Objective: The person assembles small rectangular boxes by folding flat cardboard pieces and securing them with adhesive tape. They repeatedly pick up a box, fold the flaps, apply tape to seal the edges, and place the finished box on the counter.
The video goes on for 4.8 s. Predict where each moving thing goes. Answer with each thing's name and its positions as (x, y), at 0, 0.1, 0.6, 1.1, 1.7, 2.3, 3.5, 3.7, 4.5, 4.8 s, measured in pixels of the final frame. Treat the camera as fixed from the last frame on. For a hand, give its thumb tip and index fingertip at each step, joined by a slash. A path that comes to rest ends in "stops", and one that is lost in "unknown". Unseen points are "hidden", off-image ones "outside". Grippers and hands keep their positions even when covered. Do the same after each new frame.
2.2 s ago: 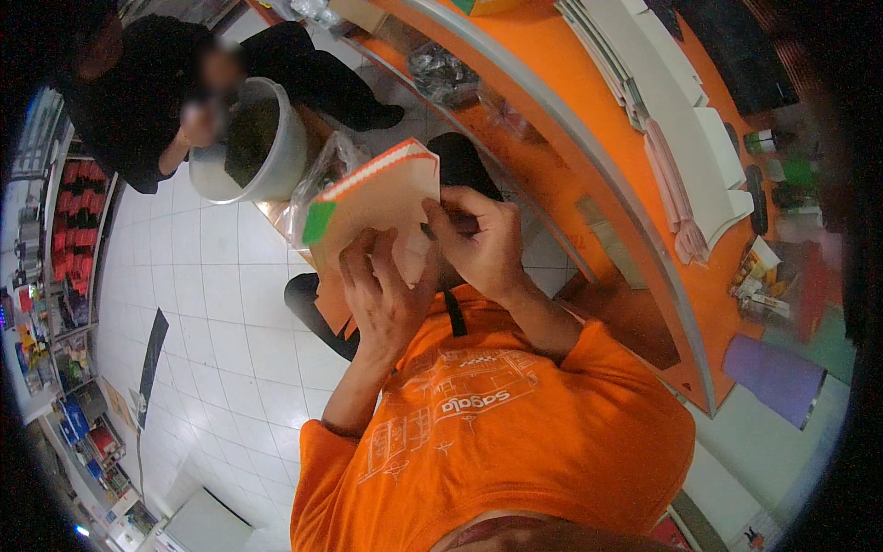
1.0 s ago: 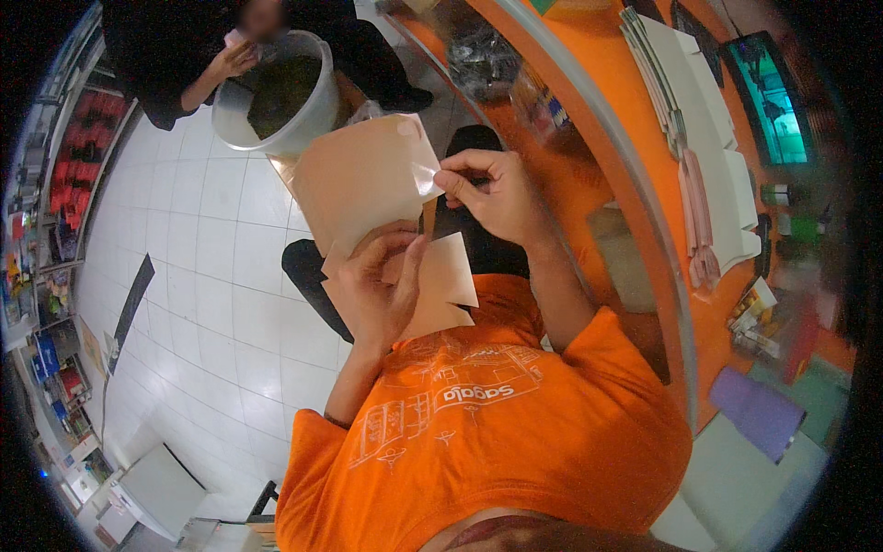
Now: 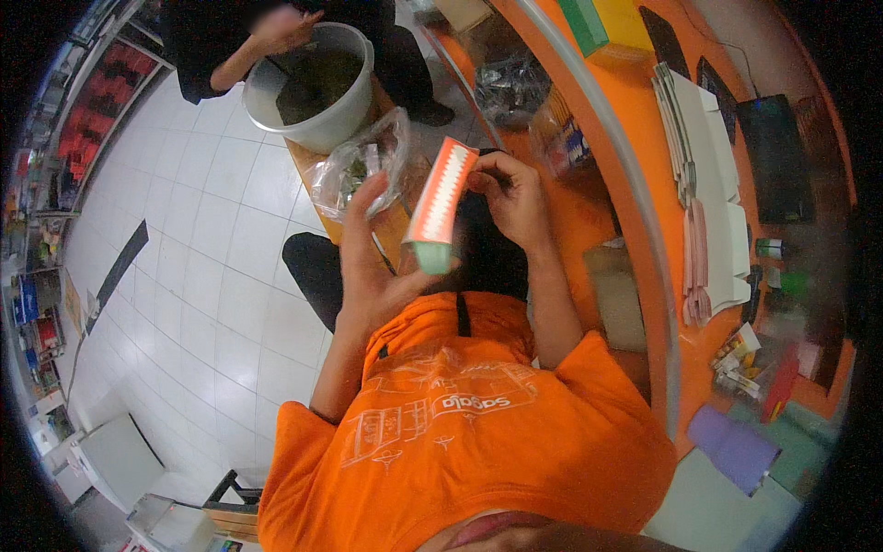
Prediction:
partly folded printed cardboard box: (439, 210) (449, 215) (409, 220) (414, 233) (404, 220) (414, 229) (357, 246) (349, 198) (373, 193) (381, 197)
left hand: (442, 257)/(385, 181) (459, 262)/(408, 176) (374, 198)/(367, 184) (318, 180)/(344, 170) (342, 173)/(352, 155) (353, 165)/(366, 154) (311, 194)/(329, 169) (330, 185)/(322, 162) (407, 193)/(391, 184) (413, 200)/(405, 192)
right hand: (476, 180)/(471, 172) (474, 177)/(468, 170) (454, 185)/(456, 182) (453, 201)/(455, 197) (449, 179)/(449, 175) (460, 179)/(460, 180) (434, 389)/(418, 370) (419, 264)/(428, 243) (462, 215)/(453, 197) (454, 203)/(458, 195)

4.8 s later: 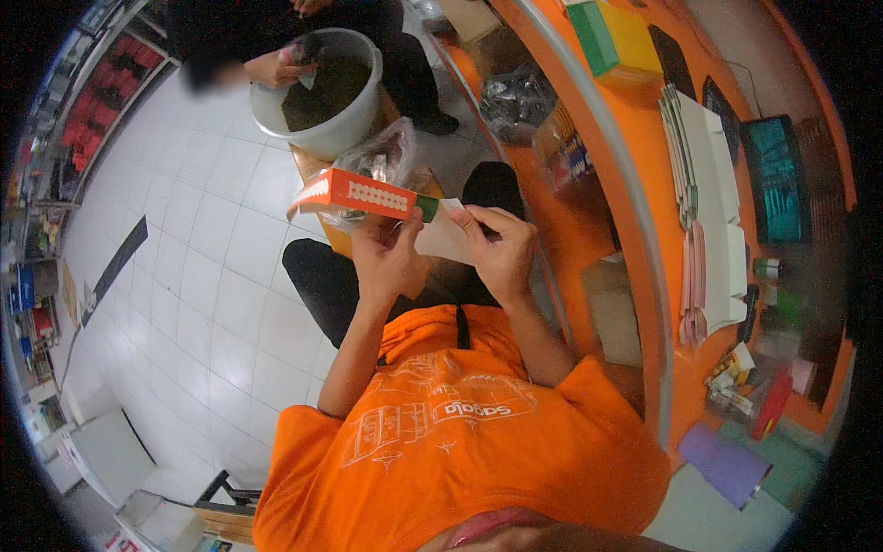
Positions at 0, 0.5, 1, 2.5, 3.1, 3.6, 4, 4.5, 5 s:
partly folded printed cardboard box: (386, 210) (372, 247) (368, 251) (409, 198) (407, 216) (414, 216) (402, 258) (394, 236) (434, 210)
left hand: (418, 215)/(411, 205) (423, 253)/(414, 239) (408, 257)/(398, 245) (450, 304)/(441, 237) (437, 291)/(434, 284) (440, 277)/(435, 278) (446, 284)/(436, 270) (434, 255)/(435, 261) (453, 247)/(458, 257)
right hand: (459, 218)/(463, 210) (449, 244)/(447, 235) (442, 259)/(439, 247) (430, 244)/(447, 213) (457, 248)/(456, 251) (460, 254)/(456, 249) (470, 273)/(465, 251) (458, 267)/(454, 260) (476, 249)/(481, 246)

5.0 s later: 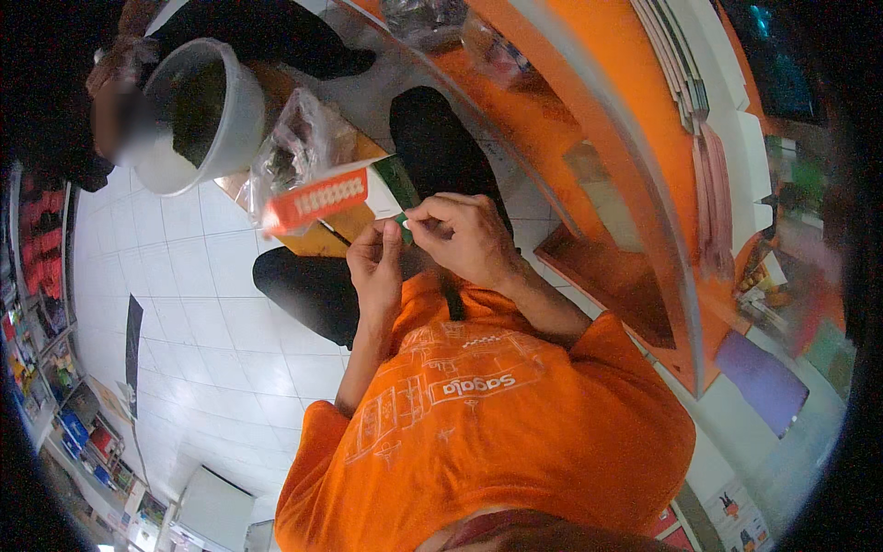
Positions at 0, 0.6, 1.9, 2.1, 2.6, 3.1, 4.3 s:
partly folded printed cardboard box: (352, 197) (346, 189) (321, 224) (319, 211) (309, 168) (330, 189) (336, 193)
left hand: (391, 224)/(403, 229) (390, 222)/(407, 229) (379, 245)/(367, 212) (383, 234)/(356, 200) (358, 218)/(343, 203) (370, 235)/(367, 225) (373, 235)/(367, 225)
right hand: (413, 222)/(418, 215) (416, 232)/(424, 224) (387, 264)/(419, 243) (393, 250)/(433, 235) (586, 356)/(591, 275) unknown

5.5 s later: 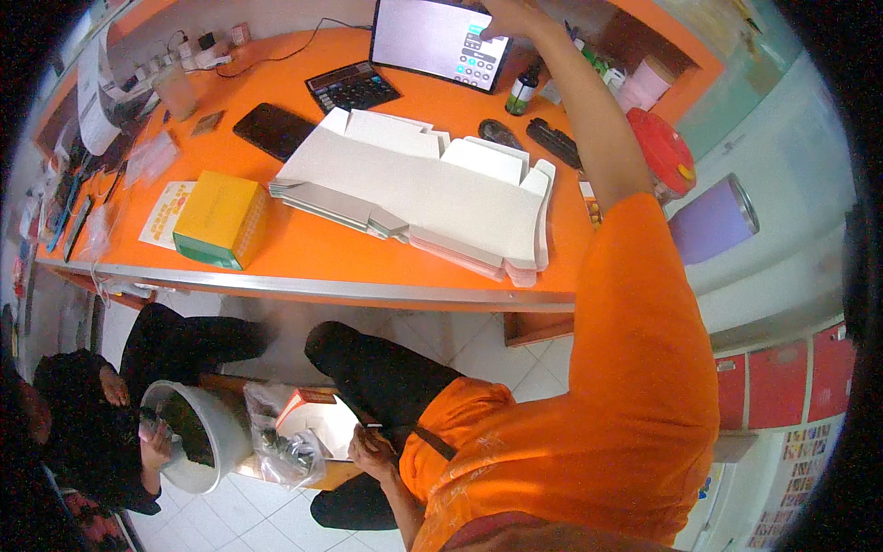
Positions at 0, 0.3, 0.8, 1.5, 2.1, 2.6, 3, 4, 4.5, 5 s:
partly folded printed cardboard box: (322, 420) (322, 419) (319, 419) (318, 423) (309, 417) (329, 407) (321, 418) (336, 441) (359, 443) (354, 450)
left hand: (368, 432)/(357, 426) (368, 431)/(357, 425) (370, 429)/(356, 428) (363, 434)/(353, 431) (358, 427)/(342, 421) (350, 423)/(319, 423) (277, 435)/(286, 422) (326, 447)/(328, 446) (351, 440)/(348, 435) (352, 442)/(357, 452)
right hand: (490, 35)/(479, 8) (494, 33)/outside (467, 23)/(471, 5) outside (501, 356)/(481, 314) (382, 432)/(366, 406) (347, 425)/(325, 409) (343, 420)/(330, 414) (357, 428)/(354, 425) (364, 440)/(350, 437)

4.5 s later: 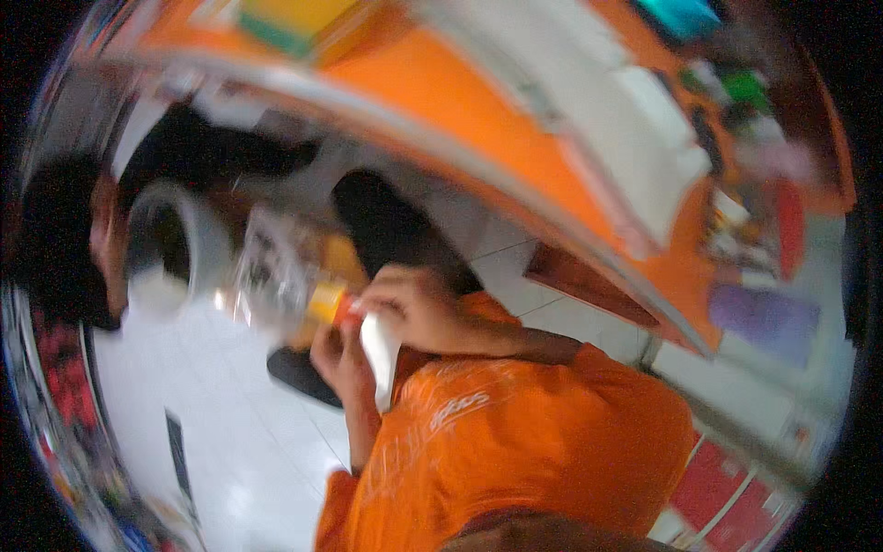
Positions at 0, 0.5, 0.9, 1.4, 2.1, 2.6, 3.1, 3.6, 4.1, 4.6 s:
partly folded printed cardboard box: (356, 324) (346, 329) (336, 321) (334, 302) (316, 320) (323, 334) (302, 327) (297, 342) stops
left hand: (347, 316)/(346, 309) (347, 318)/(347, 330) (333, 322)/(331, 313) (335, 329)/(317, 312) (371, 344)/(337, 316) (363, 322)/(330, 310) (327, 309)/(304, 302) (310, 332)/(305, 322) (306, 332)/(315, 320) (306, 329)/(318, 327)
right hand: (363, 310)/(361, 305) (363, 324)/(350, 315) (353, 326)/(352, 319) (344, 338)/(359, 309) (342, 316)/(341, 288) (348, 324)/(343, 311) (337, 295)/(318, 273) (331, 327)/(314, 312) (319, 332)/(324, 319) (322, 328)/(324, 314)

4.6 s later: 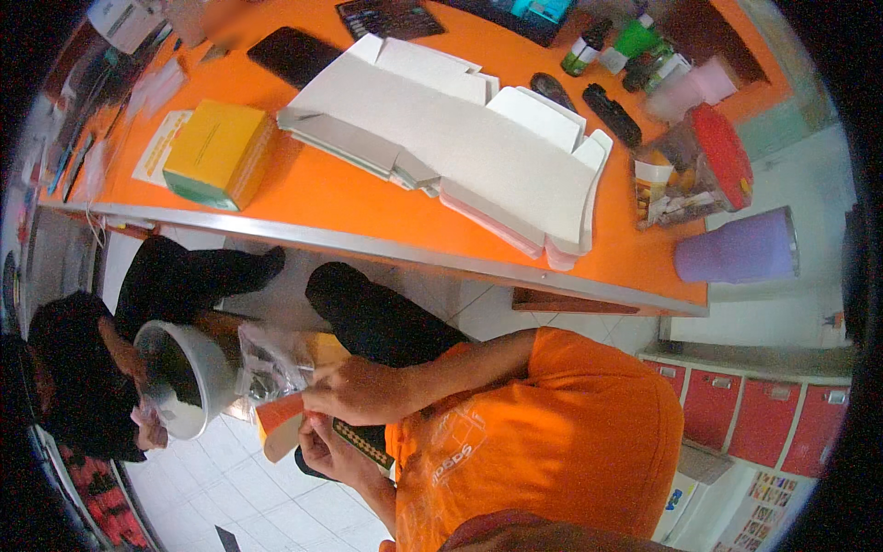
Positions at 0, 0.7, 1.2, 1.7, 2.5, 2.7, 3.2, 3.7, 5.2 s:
partly folded printed cardboard box: (306, 428) (308, 412) (311, 423) (310, 426) (325, 412) (318, 382) (351, 392) (364, 436) (346, 425)
left hand: (310, 420)/(321, 415) (331, 403)/(325, 396) (316, 416)/(313, 409) (318, 423)/(296, 413) (347, 412)/(324, 396) (365, 409)/(337, 378) (405, 400)/(402, 403) (413, 424)/(417, 427) (403, 420)/(409, 419)
right hand: (322, 415)/(320, 403) (330, 396)/(328, 393) (329, 420)/(330, 417) (326, 434)/(332, 411) (366, 425)/(329, 386) (362, 393)/(346, 364) (386, 376)/(399, 373) (424, 404)/(417, 406) (408, 419)/(406, 413)

